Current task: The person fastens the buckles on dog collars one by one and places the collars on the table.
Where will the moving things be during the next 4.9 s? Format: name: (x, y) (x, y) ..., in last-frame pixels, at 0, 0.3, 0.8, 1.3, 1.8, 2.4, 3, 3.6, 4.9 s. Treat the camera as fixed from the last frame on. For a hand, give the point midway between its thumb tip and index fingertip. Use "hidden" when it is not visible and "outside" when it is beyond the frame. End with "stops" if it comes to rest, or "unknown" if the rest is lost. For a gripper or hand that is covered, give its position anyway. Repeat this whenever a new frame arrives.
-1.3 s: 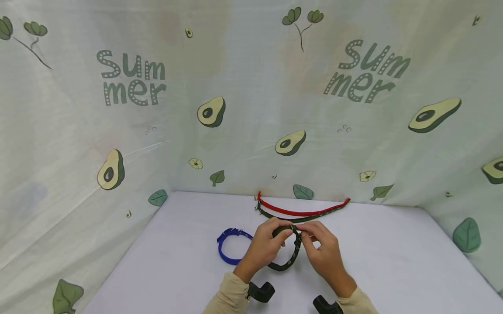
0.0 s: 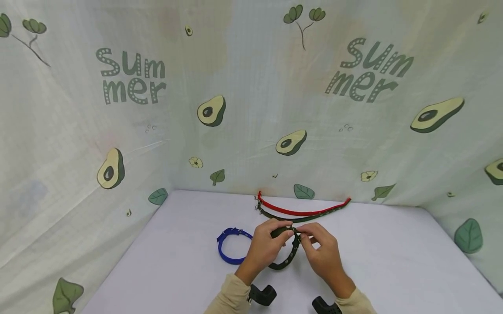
dark green dog collar: (283, 249) (282, 247) (281, 247) (282, 248) (292, 257) (287, 257) (282, 248) stops
left hand: (296, 230) (294, 229) (290, 227) (284, 224) (293, 231) (286, 234) (275, 228) (270, 227) (268, 236)

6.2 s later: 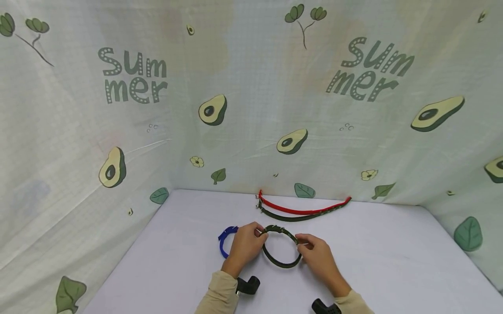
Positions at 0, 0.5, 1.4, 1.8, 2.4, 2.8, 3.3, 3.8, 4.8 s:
left hand: (268, 237) (268, 239) (267, 241) (268, 241) (268, 235) (269, 228) (271, 225) (274, 221) (274, 221)
right hand: (299, 245) (299, 247) (299, 248) (300, 248) (307, 241) (320, 231) (325, 222) stops

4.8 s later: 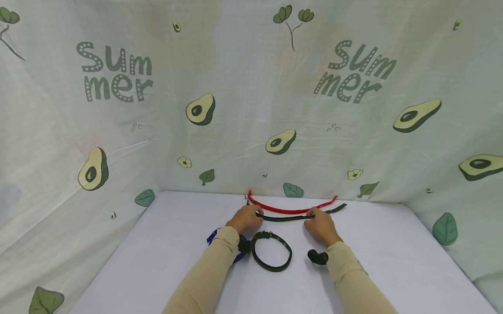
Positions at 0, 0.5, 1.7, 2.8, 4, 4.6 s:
dark green dog collar: (291, 219) (292, 221) (293, 235) (290, 256) (288, 271) (287, 270)
right hand: (311, 223) (315, 223) (323, 223) (310, 225) (305, 230) (303, 230)

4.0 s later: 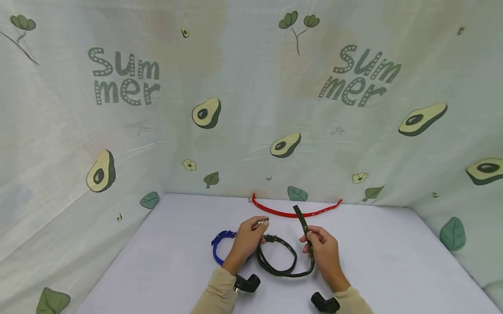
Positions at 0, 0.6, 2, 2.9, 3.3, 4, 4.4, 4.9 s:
dark green dog collar: (293, 274) (292, 274) (288, 267) (290, 263) (290, 263) (290, 264) (289, 262) (289, 259)
left hand: (270, 222) (269, 224) (278, 225) (287, 230) (289, 232) (291, 230) (288, 226) (283, 223)
right hand: (310, 233) (308, 234) (295, 239) (296, 239) (294, 238) stops

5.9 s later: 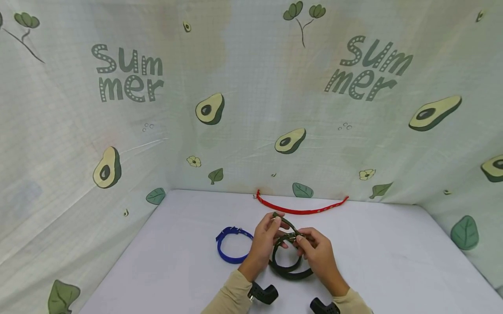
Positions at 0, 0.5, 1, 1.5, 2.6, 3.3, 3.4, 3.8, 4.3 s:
left hand: (285, 220) (302, 236) stops
right hand: (299, 238) (305, 233) (307, 232) (306, 231) (319, 222) (319, 225) (318, 226) (316, 228) (313, 230)

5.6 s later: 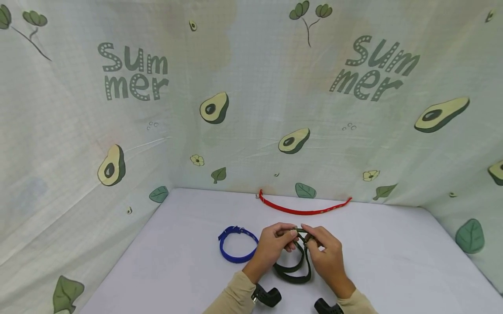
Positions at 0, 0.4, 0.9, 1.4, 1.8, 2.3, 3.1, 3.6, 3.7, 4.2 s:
left hand: (299, 233) (297, 231) (295, 228) (296, 227) (292, 224) (288, 222) (297, 229) (305, 236) stops

